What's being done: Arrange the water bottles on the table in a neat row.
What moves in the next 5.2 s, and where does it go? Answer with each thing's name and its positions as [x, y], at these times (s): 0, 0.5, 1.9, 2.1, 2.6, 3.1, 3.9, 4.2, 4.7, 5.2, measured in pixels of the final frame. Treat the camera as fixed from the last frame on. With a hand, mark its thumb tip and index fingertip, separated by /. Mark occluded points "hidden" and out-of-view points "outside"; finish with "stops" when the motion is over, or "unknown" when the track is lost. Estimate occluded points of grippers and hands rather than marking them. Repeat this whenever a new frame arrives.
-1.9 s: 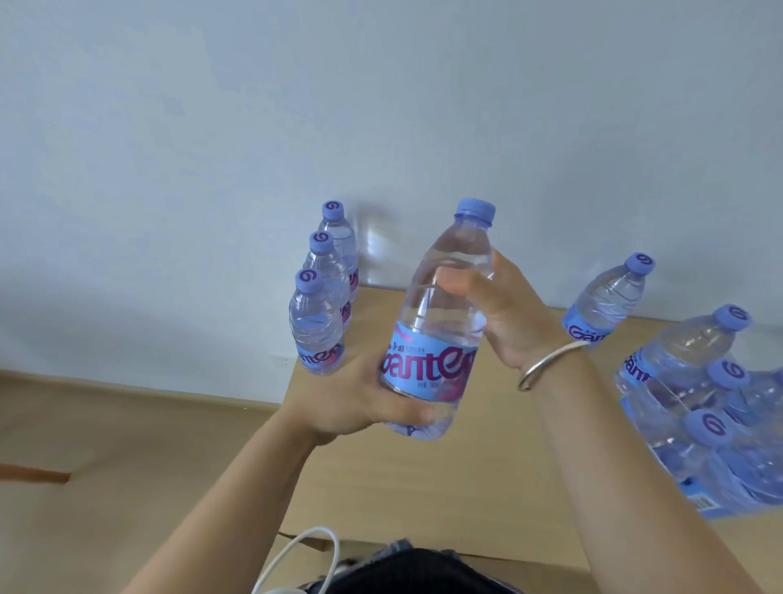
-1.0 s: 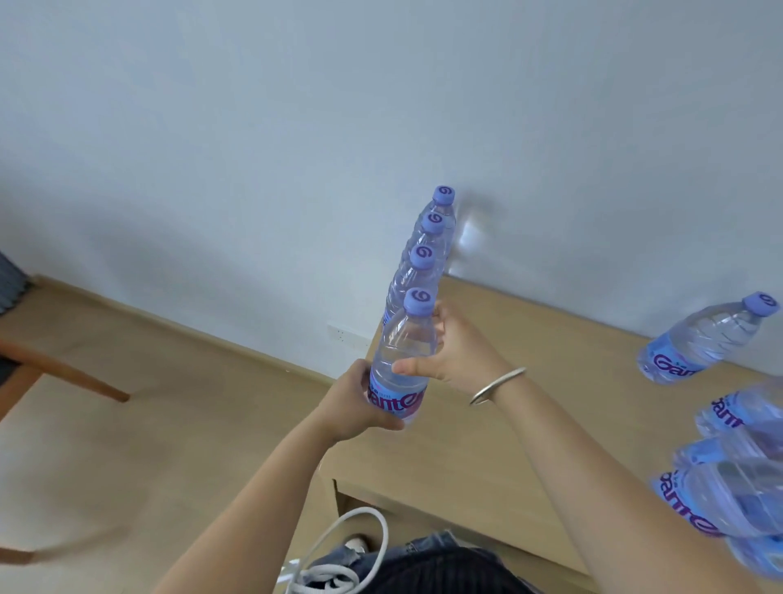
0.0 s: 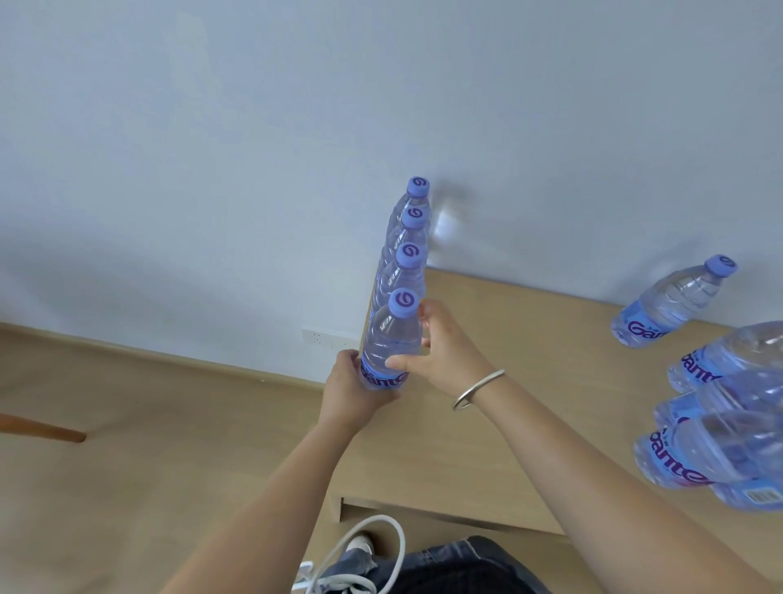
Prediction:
clear water bottle with blue cap and label: [703, 449] [703, 449] [573, 369] [511, 363] [414, 398] [377, 408] [428, 398] [485, 358] [474, 277] [451, 248]
left hand: [402, 389]/[366, 357] [488, 449]/[477, 445] [589, 484]/[593, 439] [525, 478]/[529, 428] [420, 497]/[426, 449] [379, 473]/[364, 415] [416, 462]/[415, 407] [477, 408]/[458, 375] [477, 341]/[455, 321] [469, 310]/[438, 297]
right hand: [384, 357]/[400, 308] [557, 383]/[569, 358] [651, 353]/[636, 320] [570, 340]/[539, 311] [401, 398]/[418, 347] [353, 434]/[383, 382] [408, 414]/[438, 365] [473, 365]/[502, 327] [464, 278]/[486, 250] [441, 254]/[459, 223]

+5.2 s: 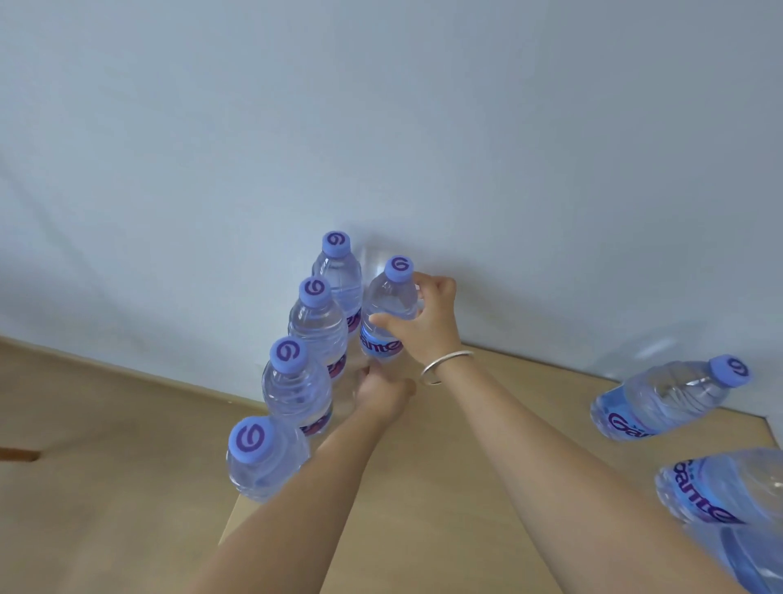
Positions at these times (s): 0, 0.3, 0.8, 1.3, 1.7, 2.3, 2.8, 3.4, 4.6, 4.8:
clear water bottle with blue cap and label: [389, 310] [389, 301] [395, 295] stops
clear water bottle with blue cap and label: [662, 399] [662, 399] [662, 399] [667, 400] [611, 411] [521, 453] [432, 411] [376, 362] [375, 345] [375, 345]
left hand: [410, 385]/[380, 360] [411, 370]/[384, 352] [484, 445]/[466, 417] [522, 443]/[503, 406] [557, 493]/[503, 387] [520, 578]/[516, 515] [426, 496]/[423, 469] [381, 435]/[373, 404] [487, 476]/[484, 452] [578, 548]/[554, 497]
right hand: [371, 320]/[399, 280] [371, 311]/[398, 271] [661, 375]/[735, 375] [646, 373]/[695, 380] [609, 376]/[638, 371] [524, 412]/[523, 382] [414, 422]/[441, 371] [364, 378]/[383, 324] [543, 411]/[577, 383] [765, 567]/outside

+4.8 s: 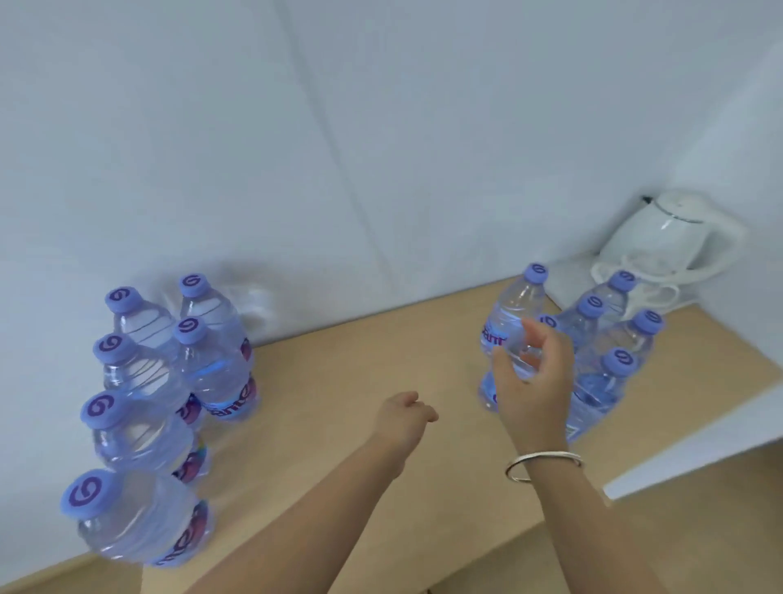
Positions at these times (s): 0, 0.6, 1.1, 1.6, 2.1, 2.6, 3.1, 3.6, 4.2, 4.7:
clear water bottle with blue cap and label: [514, 365] [519, 364] [419, 344] [321, 390] [257, 415] [229, 432] [219, 420] [221, 411] stops
clear water bottle with blue cap and label: [595, 394] [595, 394] [595, 394] [595, 394] [595, 394] [595, 394] [595, 394] [595, 394] [595, 394] [577, 397]
left hand: [435, 416]/[416, 397] [475, 433]/[454, 403] [427, 423]/[390, 369] [337, 494]/[352, 441] [303, 506]/[287, 463] [295, 499]/[248, 467] [290, 475]/[243, 463] [306, 427]/[315, 415] [526, 422]/[496, 397] [539, 428]/[520, 407]
right hand: [497, 346]/[516, 321] [504, 352]/[530, 332] [416, 309]/[441, 304] [286, 352]/[301, 321] [207, 393]/[226, 353] [206, 439]/[206, 392] [204, 439]/[198, 383] [224, 444]/[241, 357] [597, 374]/[641, 346] [575, 377]/[606, 358]

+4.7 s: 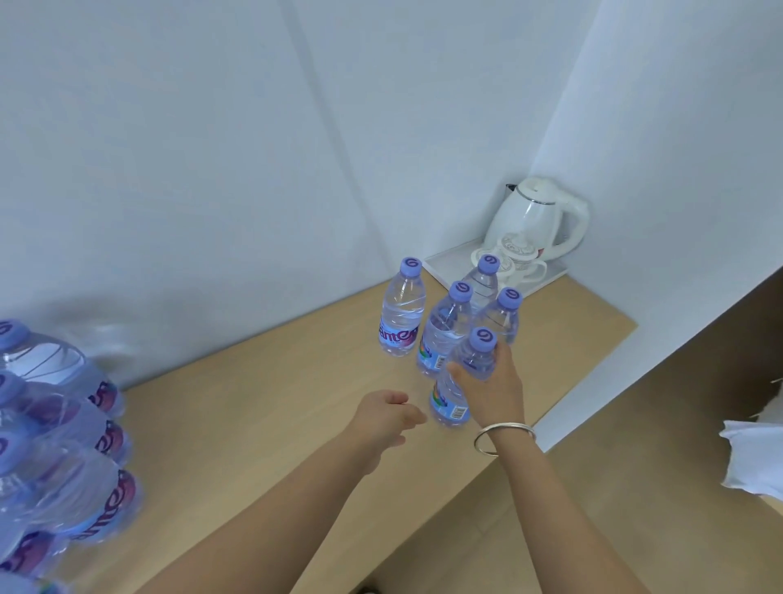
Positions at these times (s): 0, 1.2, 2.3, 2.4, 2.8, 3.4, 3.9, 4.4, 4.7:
clear water bottle with blue cap and label: [464, 377] [218, 400] [111, 528] [115, 532] [60, 566] stops
clear water bottle with blue cap and label: [403, 307] [403, 307] [403, 307] [403, 307] [403, 307] [403, 307] [404, 310] [373, 314] [291, 332]
left hand: [423, 416]/[409, 399] [239, 508]/[192, 462] [134, 576]/outside [134, 581]/outside outside [264, 469]/[263, 473] [363, 388]/[361, 387] [323, 399]/[304, 382] [305, 409]/[270, 369]
right hand: [449, 361]/[473, 338] [136, 388]/[168, 356] outside/[23, 513] outside/[30, 518] outside [255, 410]/[272, 362] [376, 291]/[407, 271] [353, 290]/[377, 280] [269, 286]/[280, 275]

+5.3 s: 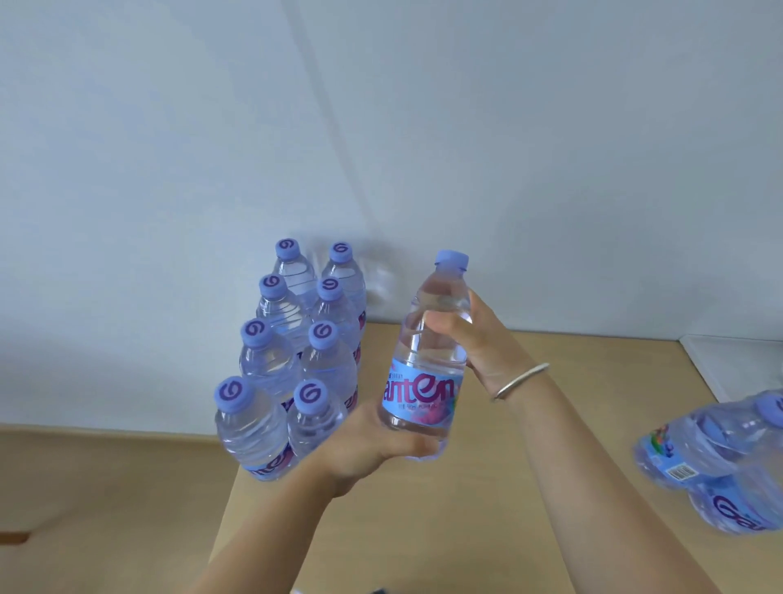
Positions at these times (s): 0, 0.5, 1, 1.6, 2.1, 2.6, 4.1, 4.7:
clear water bottle with blue cap and label: [429, 358] [423, 335] [397, 306] [388, 294] stops
clear water bottle with blue cap and label: [703, 443] [703, 443] [703, 443] [703, 443] [703, 443] [697, 438] [468, 363] [425, 363]
left hand: [438, 453]/[444, 420] [447, 409]/[420, 382] [414, 372]/[399, 357] [405, 355]/[389, 345] [447, 391]/[426, 371] [598, 467]/[571, 424] [471, 451]/[465, 415] [439, 445]/[420, 409]
right hand: [419, 323]/[416, 300] [403, 326]/[415, 306] [391, 317]/[400, 291] [377, 310]/[396, 273] [459, 339]/[471, 318] [722, 415]/outside [474, 332]/[465, 308] [404, 353]/[430, 326]

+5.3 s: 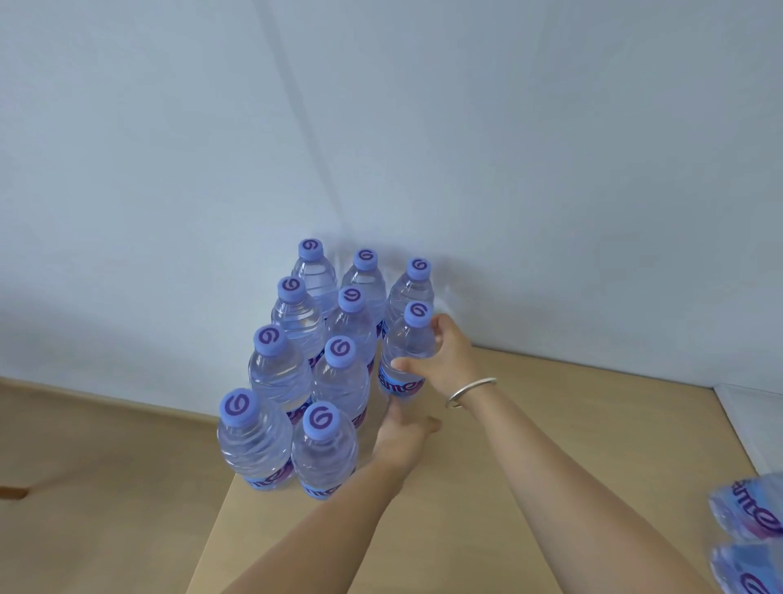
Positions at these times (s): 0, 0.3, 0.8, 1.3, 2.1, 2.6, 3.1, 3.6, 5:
clear water bottle with blue cap and label: [749, 568] [749, 568] [749, 568] [749, 568] outside [701, 466] [554, 424] [457, 415] [397, 400]
left hand: [437, 421]/[416, 384] [444, 415]/[421, 383] [438, 414]/[404, 379] [496, 460]/[481, 427] [610, 551]/[596, 506] [617, 546]/[625, 473] [512, 543]/[524, 494] [459, 519]/[462, 474] [411, 475]/[386, 435]
right hand: [391, 360]/[418, 329] [393, 361]/[416, 325] [386, 360]/[410, 322] [618, 411]/[635, 393] outside [709, 411]/[738, 408] [538, 352]/[552, 321] [460, 365]/[483, 366] [382, 406]/[407, 357]

